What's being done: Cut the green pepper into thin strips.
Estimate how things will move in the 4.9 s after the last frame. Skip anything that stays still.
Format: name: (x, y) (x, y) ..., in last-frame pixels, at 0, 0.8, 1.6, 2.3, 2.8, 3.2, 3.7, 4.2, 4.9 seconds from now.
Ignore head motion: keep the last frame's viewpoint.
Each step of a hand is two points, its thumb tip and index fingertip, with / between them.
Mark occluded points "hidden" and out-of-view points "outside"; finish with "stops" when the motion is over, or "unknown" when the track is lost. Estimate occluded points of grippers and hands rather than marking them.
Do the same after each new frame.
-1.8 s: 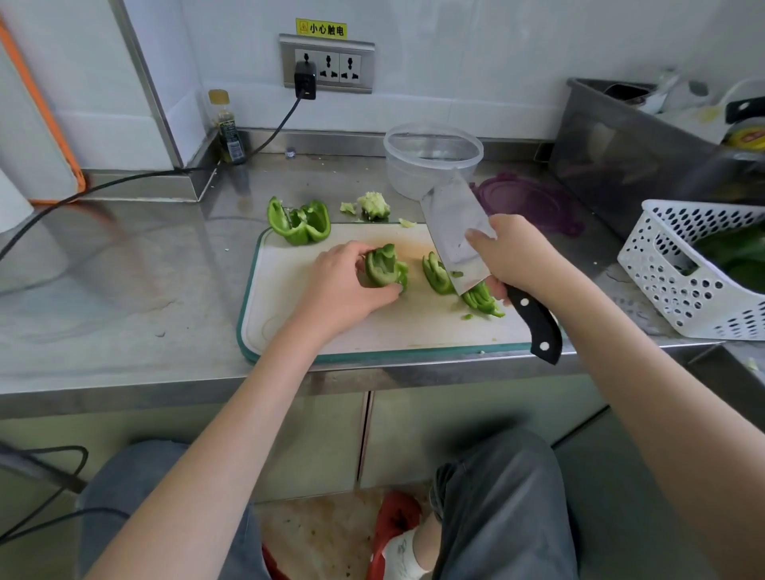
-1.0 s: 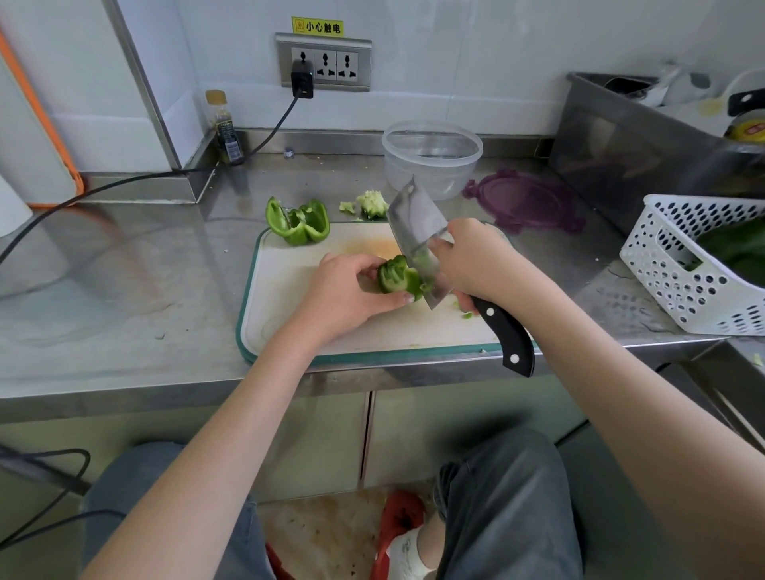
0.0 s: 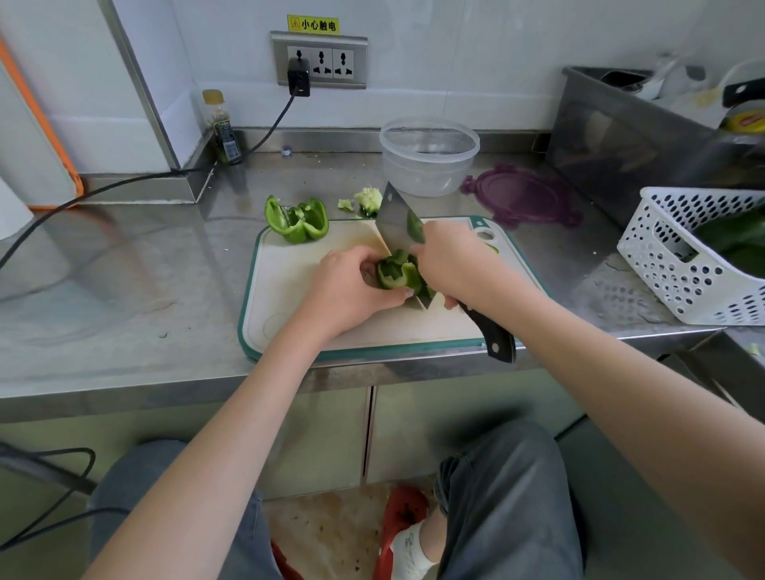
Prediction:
cleaver with black handle: (405, 239) (426, 227) (413, 232) (405, 236) (396, 230) (391, 227) (409, 239) (413, 241) (405, 242)
green pepper piece: (397, 273) (395, 268) (396, 270) (396, 270) (396, 269) (395, 270) (401, 269) (380, 257) (390, 287)
left hand: (412, 291)/(389, 258) (409, 291)/(394, 263) (413, 286)/(398, 268) (413, 285)/(394, 281) (409, 286)/(389, 280) (405, 293)/(388, 254) (411, 296)/(394, 246) (368, 246)/(367, 239) (378, 271)/(367, 280)
right hand: (408, 265)/(418, 257) (436, 213)/(457, 235) (431, 246)/(433, 243) (421, 243)/(424, 253) (407, 252)/(413, 254) (412, 251)/(408, 243) (430, 246)/(434, 251) stops

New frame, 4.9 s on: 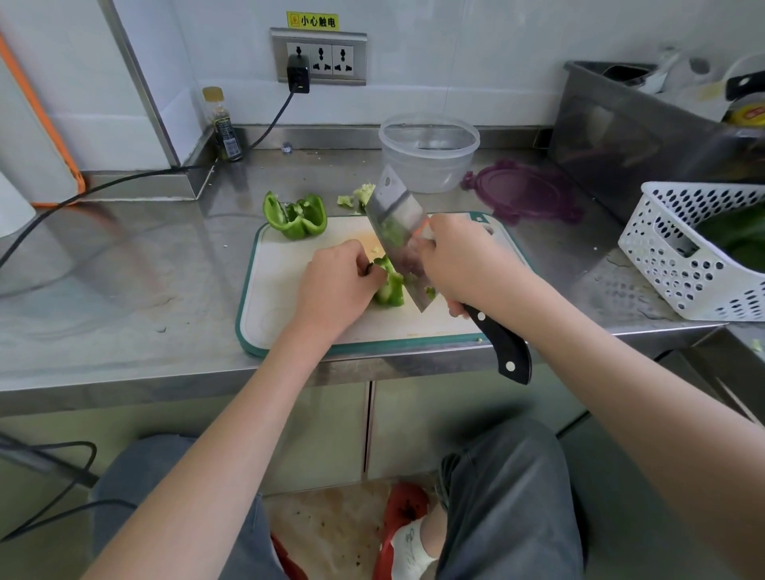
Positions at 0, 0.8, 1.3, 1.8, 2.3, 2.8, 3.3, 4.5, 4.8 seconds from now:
cleaver with black handle: (402, 237) (389, 243) (372, 231) (382, 242) (432, 238) (402, 239) (385, 246) (364, 241) (361, 237)
green pepper piece: (387, 282) (385, 288) (388, 291) (397, 290) (388, 287) (384, 283) (367, 280) stops
left hand: (376, 266)/(364, 275) (373, 269)/(362, 277) (369, 274)/(363, 281) (379, 262)/(371, 264) (374, 255)/(366, 253) (360, 259)/(359, 252) (358, 269)/(345, 262) (364, 275)/(347, 271) (367, 274)/(352, 263)
right hand: (425, 241)/(429, 249) (421, 268)/(415, 273) (405, 265)/(396, 253) (407, 256)/(405, 261) (447, 236)/(456, 246) (421, 247)/(418, 245) (400, 249)/(411, 258) (393, 263)/(388, 259) (391, 258)/(389, 251)

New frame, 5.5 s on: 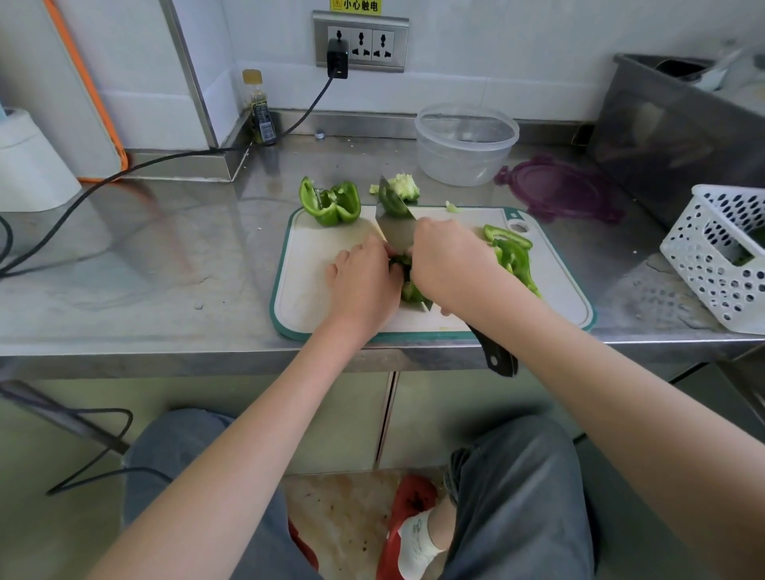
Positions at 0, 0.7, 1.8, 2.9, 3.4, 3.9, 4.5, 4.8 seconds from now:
cleaver with black handle: (399, 232) (476, 231) (432, 235) (407, 218) (471, 230) (490, 236) (484, 222) (486, 223)
green pepper piece: (408, 281) (437, 273) (431, 280) (438, 284) (435, 281) (437, 269) (443, 270) (440, 277)
left hand: (388, 256)/(386, 250) (428, 250)/(419, 246) (426, 272)/(425, 258) (432, 280)/(436, 292) (430, 256)/(431, 243) (417, 272)/(426, 241) (438, 265)/(440, 241) (451, 292)/(446, 254)
right hand: (432, 252)/(424, 245) (486, 221)/(491, 243) (467, 265)/(469, 267) (430, 241)/(426, 237) (486, 226)/(500, 244) (504, 231)/(511, 238) (500, 217)/(521, 235) (503, 217)/(523, 235)

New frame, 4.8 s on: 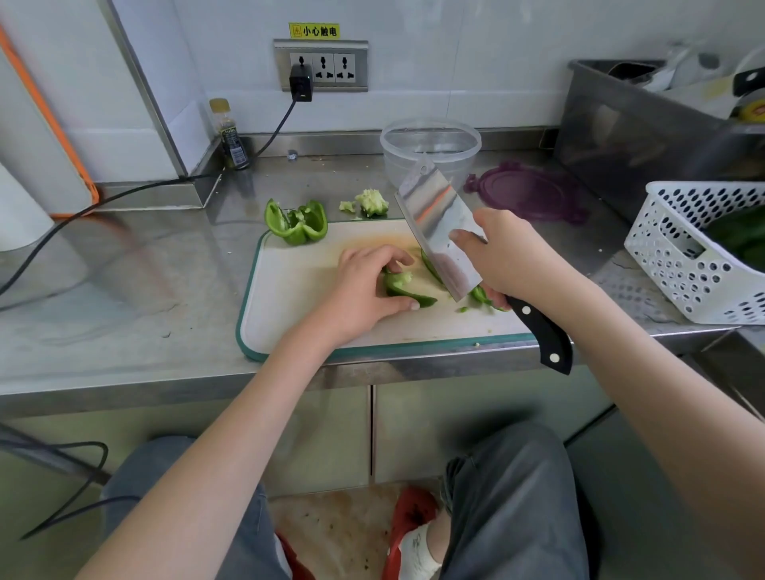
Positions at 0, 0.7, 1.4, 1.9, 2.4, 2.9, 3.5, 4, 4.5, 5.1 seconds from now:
cleaver with black handle: (441, 234) (427, 237) (408, 247) (409, 236) (397, 240) (394, 242) (390, 248) (422, 243) (405, 251) (410, 251)
green pepper piece: (405, 288) (385, 280) (388, 287) (390, 287) (388, 288) (388, 289) (390, 279) (394, 290) (394, 295) (389, 270)
left hand: (416, 303)/(410, 266) (395, 293)/(397, 260) (386, 295)/(381, 273) (389, 300)/(381, 276) (381, 302)/(381, 279) (379, 304)/(382, 281) (380, 299)/(385, 280) (371, 292)/(381, 276) (387, 306)/(390, 292) (388, 283)/(398, 274)
right hand: (457, 227)/(476, 243) (445, 234)/(450, 249) (426, 241)/(433, 261) (428, 251)/(428, 249) (417, 253)/(424, 257) (414, 238)/(423, 256) (414, 254)/(417, 261) (440, 245)/(441, 248) (429, 280)/(435, 265) (437, 257)/(437, 268)

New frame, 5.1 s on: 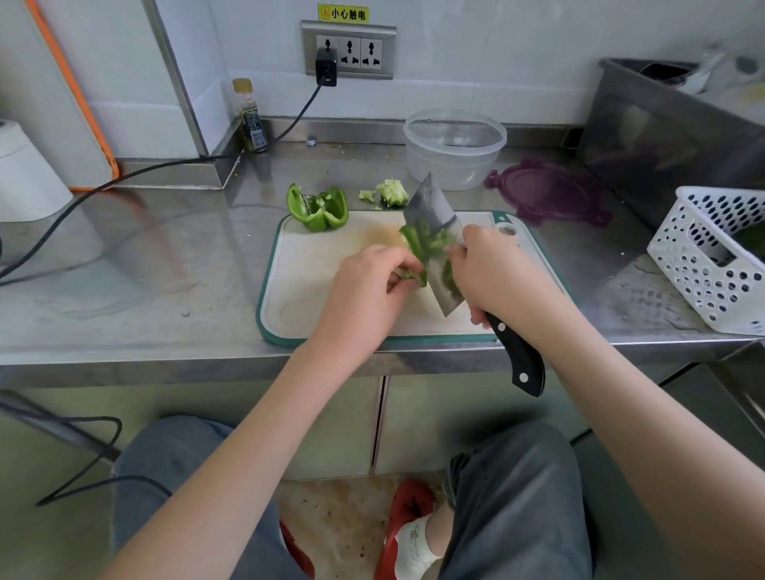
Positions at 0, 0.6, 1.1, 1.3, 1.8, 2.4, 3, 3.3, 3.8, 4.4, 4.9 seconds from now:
cleaver with black handle: (435, 243) (462, 224) (428, 238) (429, 238) (420, 239) (438, 234) (545, 232) (548, 221) (526, 214) (432, 189) (385, 220)
green pepper piece: (414, 261) (417, 267) (417, 277) (417, 275) (415, 276) (408, 269) hidden hidden hidden hidden hidden
green pepper half: (318, 208) (318, 208) (318, 208) (318, 208) (318, 208) (318, 208) (318, 208) (318, 208) (318, 208) (330, 212) (357, 261)
pile of green pepper strips: (505, 249) (505, 249) (505, 249) (505, 249) (505, 249) (501, 256) (498, 264) (513, 265) (485, 255) stops
left hand: (411, 275)/(422, 266) (424, 288)/(424, 273) (416, 277)/(425, 263) (416, 277)/(421, 263) (415, 277)/(421, 267) (405, 273)/(408, 267) (457, 262)/(429, 233) (490, 257)/(461, 221) (461, 239)/(430, 202) (350, 240)/(319, 185) (364, 289)/(354, 227)
right hand: (462, 251)/(462, 262) (476, 222)/(482, 238) (442, 247)/(451, 258) (446, 242)/(452, 255) (441, 260)/(438, 256) (461, 244)/(463, 254) (563, 227)/(567, 248) (568, 222)/(572, 243) (543, 213)/(541, 233) (444, 183)/(443, 202) (402, 215)/(412, 233)

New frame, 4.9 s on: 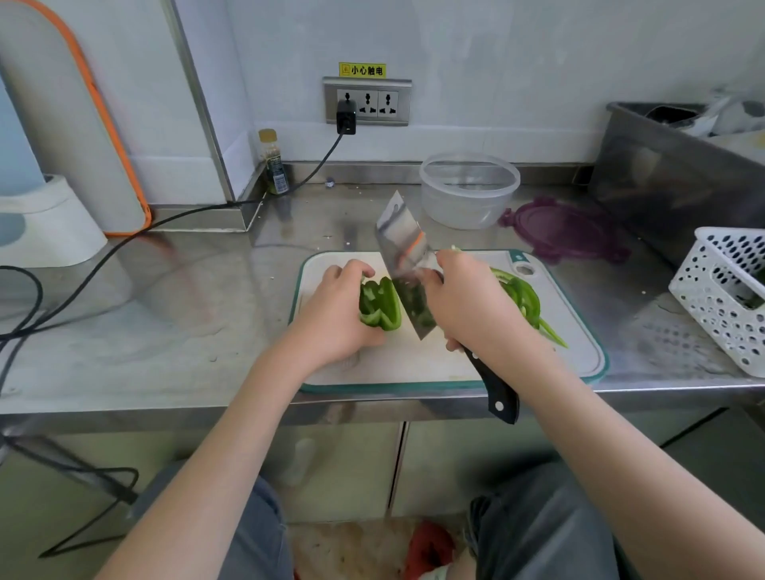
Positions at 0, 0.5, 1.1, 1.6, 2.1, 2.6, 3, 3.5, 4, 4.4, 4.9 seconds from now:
cleaver with black handle: (408, 265) (395, 268) (369, 257) (457, 275) (436, 275) (407, 271) (398, 278) (412, 265) (394, 276) (368, 255) (453, 264)
left hand: (386, 332)/(376, 270) (402, 330)/(374, 286) (387, 324)/(374, 291) (391, 341)/(379, 278) (405, 329)/(378, 278) (405, 329)/(378, 284) (407, 331)/(379, 286) (403, 329)/(379, 283) (402, 330)/(378, 285) (395, 331)/(377, 297) (400, 330)/(378, 278)
right hand: (424, 261)/(434, 278) (413, 276)/(415, 290) (401, 286)/(392, 275) (475, 274)/(483, 287) (459, 279)/(465, 289) (436, 278)/(430, 286) (418, 289)/(417, 298) (440, 269)/(440, 279) (421, 292)/(419, 297) (402, 288)/(395, 276) (473, 265)/(478, 267)

